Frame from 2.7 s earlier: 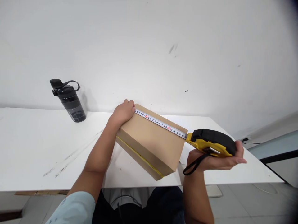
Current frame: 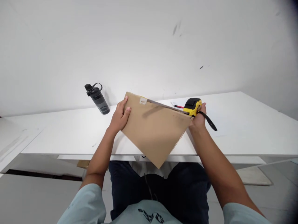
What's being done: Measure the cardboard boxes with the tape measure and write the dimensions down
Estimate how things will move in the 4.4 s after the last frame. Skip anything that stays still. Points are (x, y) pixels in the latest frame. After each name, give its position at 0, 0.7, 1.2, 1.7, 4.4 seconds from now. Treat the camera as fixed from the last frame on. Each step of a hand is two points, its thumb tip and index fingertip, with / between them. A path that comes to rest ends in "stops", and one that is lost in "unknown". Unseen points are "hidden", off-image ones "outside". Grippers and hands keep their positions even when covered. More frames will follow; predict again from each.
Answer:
brown cardboard box with yellow tape: (155, 128) (160, 117) (165, 126) (162, 125) (156, 121)
yellow and black tape measure: (192, 107) (200, 107) (223, 108) (216, 107) (211, 131)
left hand: (130, 107)/(127, 97) (139, 99)/(137, 93) (152, 101)/(152, 96) (149, 96)/(146, 101) (134, 126)/(125, 117)
right hand: (205, 102)/(194, 101) (206, 103)/(198, 103) (244, 106)/(232, 104) (245, 96)/(222, 97) (240, 138)/(237, 129)

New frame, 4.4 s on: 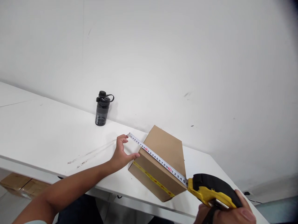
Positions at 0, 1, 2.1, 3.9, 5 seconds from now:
brown cardboard box with yellow tape: (159, 163) (159, 163) (159, 163) (159, 163) (146, 139)
yellow and black tape measure: (215, 192) (218, 194) (220, 194) hidden (181, 143)
left hand: (138, 154)/(127, 138) (133, 148)/(130, 131) (131, 145)/(130, 132) (143, 165)/(147, 144) (123, 130)/(133, 133)
right hand: (247, 211)/(239, 198) (249, 215)/(241, 197) (262, 214)/(243, 197) unknown

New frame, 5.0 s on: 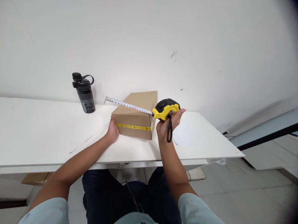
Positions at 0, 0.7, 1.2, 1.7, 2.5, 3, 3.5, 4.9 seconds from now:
brown cardboard box with yellow tape: (136, 115) (131, 112) (141, 110) stops
yellow and black tape measure: (166, 110) (146, 101) (169, 106) (179, 113) (179, 114) (180, 116) (178, 115) (159, 106)
right hand: (187, 108)/(173, 105) (161, 94)/(150, 96) (190, 105)/(187, 101) (202, 114)/(190, 108) (203, 117)/(190, 110) (205, 119)/(190, 109) (198, 118)/(187, 109) (163, 109)/(167, 106)

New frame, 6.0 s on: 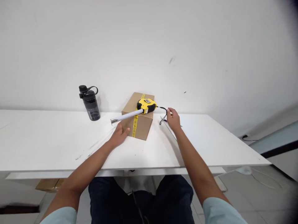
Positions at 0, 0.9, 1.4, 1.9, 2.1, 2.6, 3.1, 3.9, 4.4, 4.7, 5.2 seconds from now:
red and black pen: hidden (165, 111) (173, 128) (168, 127) (168, 127) (168, 127) (168, 127) (168, 127) stops
right hand: (166, 107)/(166, 108) (163, 114)/(163, 117) (162, 123)/(161, 127) (158, 127)/(162, 133) stops

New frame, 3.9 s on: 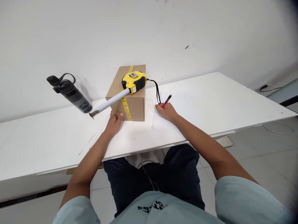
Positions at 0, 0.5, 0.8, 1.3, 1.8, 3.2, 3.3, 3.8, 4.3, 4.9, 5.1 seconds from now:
red and black pen: (166, 103) (165, 103) (164, 103) (163, 103) (163, 102) (166, 102) (167, 101) (167, 107) (164, 111) (164, 109) (162, 109)

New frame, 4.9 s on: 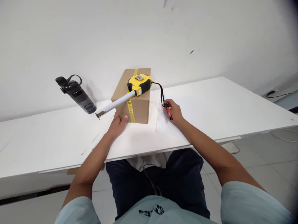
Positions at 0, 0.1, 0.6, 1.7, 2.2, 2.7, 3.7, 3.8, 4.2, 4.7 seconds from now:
yellow and black tape measure: (140, 84) (140, 84) (140, 84) (145, 88) (158, 87) (171, 90) (158, 92) stops
red and black pen: (169, 112) (167, 112) (151, 123) stops
right hand: (164, 106)/(162, 103) (165, 107)/(162, 103) (171, 97)/(172, 92) (144, 84)/(146, 87) (160, 88)/(162, 83) (171, 95)/(183, 82) (160, 102)/(170, 83) (160, 103)/(170, 84) (160, 104)/(167, 82) (160, 105)/(168, 84)

